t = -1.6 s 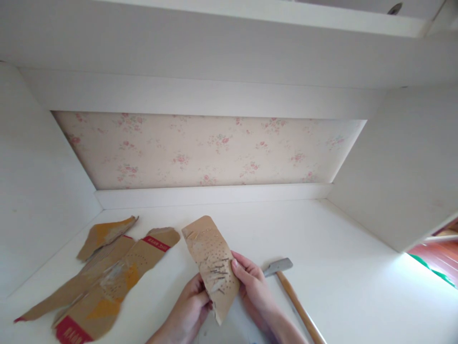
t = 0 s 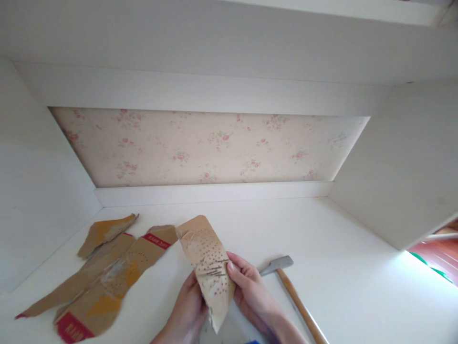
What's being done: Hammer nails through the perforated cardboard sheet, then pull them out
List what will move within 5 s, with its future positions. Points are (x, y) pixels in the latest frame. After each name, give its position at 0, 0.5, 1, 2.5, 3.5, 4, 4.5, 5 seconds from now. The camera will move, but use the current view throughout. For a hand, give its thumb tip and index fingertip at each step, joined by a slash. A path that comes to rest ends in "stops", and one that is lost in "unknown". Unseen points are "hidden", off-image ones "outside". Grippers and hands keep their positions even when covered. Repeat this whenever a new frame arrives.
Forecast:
perforated cardboard sheet: (208, 267) (224, 250) (220, 253) (210, 263) (213, 264) (210, 269) stops
left hand: (217, 272)/(215, 270) (206, 265)/(209, 267) (207, 279)/(216, 276) (213, 273)/(215, 273) (204, 265)/(208, 256) (211, 267)/(211, 262) (209, 266)/(210, 264) (211, 271)/(215, 269)
right hand: (228, 265)/(221, 251) (239, 253)/(235, 245) (236, 254)/(231, 246) (228, 261)/(222, 253) (235, 254)/(228, 252) (229, 261)/(224, 259) (229, 261)/(224, 259) (232, 259)/(227, 258)

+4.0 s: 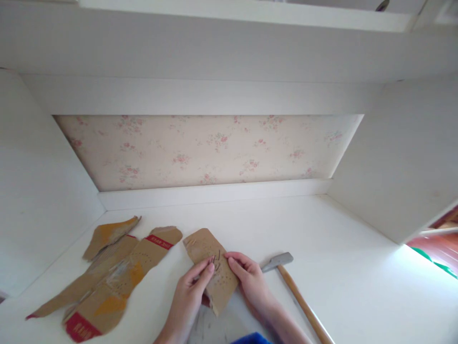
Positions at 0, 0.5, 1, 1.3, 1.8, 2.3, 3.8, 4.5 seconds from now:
perforated cardboard sheet: (212, 267) (212, 266) (215, 266) (213, 267) (212, 268) (217, 261) (219, 259) (228, 252)
left hand: (213, 264)/(213, 260) (210, 263)/(212, 262) (213, 268)/(216, 266) (215, 266)/(216, 263) (217, 267)/(217, 269) (209, 264)/(207, 253) (222, 275)/(225, 290) (210, 270)/(216, 274)
right hand: (230, 258)/(225, 257) (230, 258)/(226, 257) (233, 256)/(228, 255) (230, 257)/(226, 257) (230, 258)/(226, 257) (236, 253)/(232, 252) (239, 251)/(236, 249) (243, 249)/(242, 247)

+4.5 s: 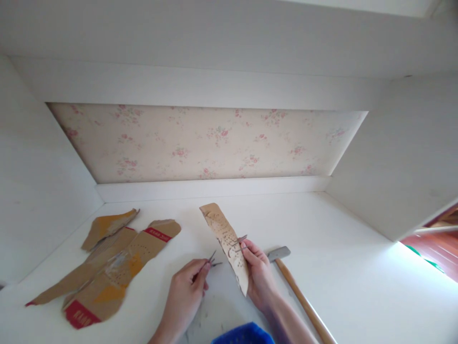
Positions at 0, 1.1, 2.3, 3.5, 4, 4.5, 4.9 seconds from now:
perforated cardboard sheet: (227, 246) (224, 230) (211, 247) (210, 248) (206, 246) (189, 238) (191, 236)
single steel nail: hidden hidden hidden (222, 261) (227, 254) (232, 246) (220, 261)
left hand: (209, 263)/(214, 267) (202, 263)/(205, 261) (214, 261)/(216, 273) (214, 261)/(215, 274) (215, 260)/(215, 272) (199, 250)/(197, 259) (200, 249)/(200, 260)
right hand: (242, 243)/(241, 241) (237, 249)/(237, 244) (228, 259)/(225, 250) (230, 255)/(226, 259) (232, 256)/(229, 260) (235, 252)/(233, 255) (223, 264)/(219, 271)

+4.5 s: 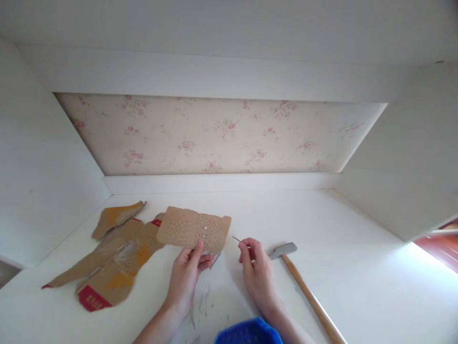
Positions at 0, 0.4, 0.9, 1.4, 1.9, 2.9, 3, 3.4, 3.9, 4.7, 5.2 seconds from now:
perforated cardboard sheet: (195, 230) (196, 229) (208, 233) (221, 239) (190, 231) (216, 240) (215, 241) (217, 240) (207, 250) (206, 252) (208, 256)
single steel nail: (238, 240) (225, 254) (224, 254) (223, 254) (222, 253) hidden hidden hidden hidden hidden hidden
left hand: (205, 243)/(202, 251) (205, 242)/(205, 253) (217, 249)/(217, 264) (224, 258)/(224, 275) (205, 242)/(205, 251) (225, 260)/(221, 281) (225, 261)/(221, 283) (226, 263)/(221, 283) (221, 264)/(226, 271) (217, 256)/(218, 248) (217, 258)/(218, 249)
right hand: (241, 246)/(238, 249) (228, 258)/(224, 264) (232, 255)/(235, 267) (231, 257)/(233, 274) (237, 249)/(238, 262) (233, 252)/(228, 249) (233, 251)/(229, 251) (235, 249)/(233, 254) (228, 255)/(225, 253) (225, 257)/(224, 258) (227, 255)/(227, 262)

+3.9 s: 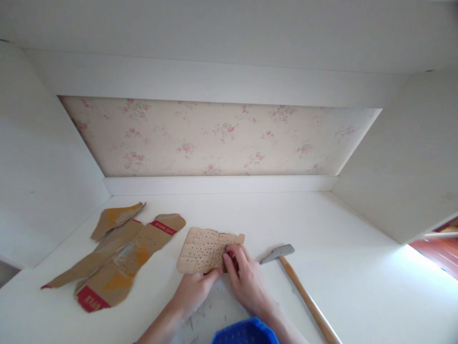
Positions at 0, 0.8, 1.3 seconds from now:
left hand: (220, 265)/(225, 272) (216, 257)/(217, 249) (217, 259)/(217, 250)

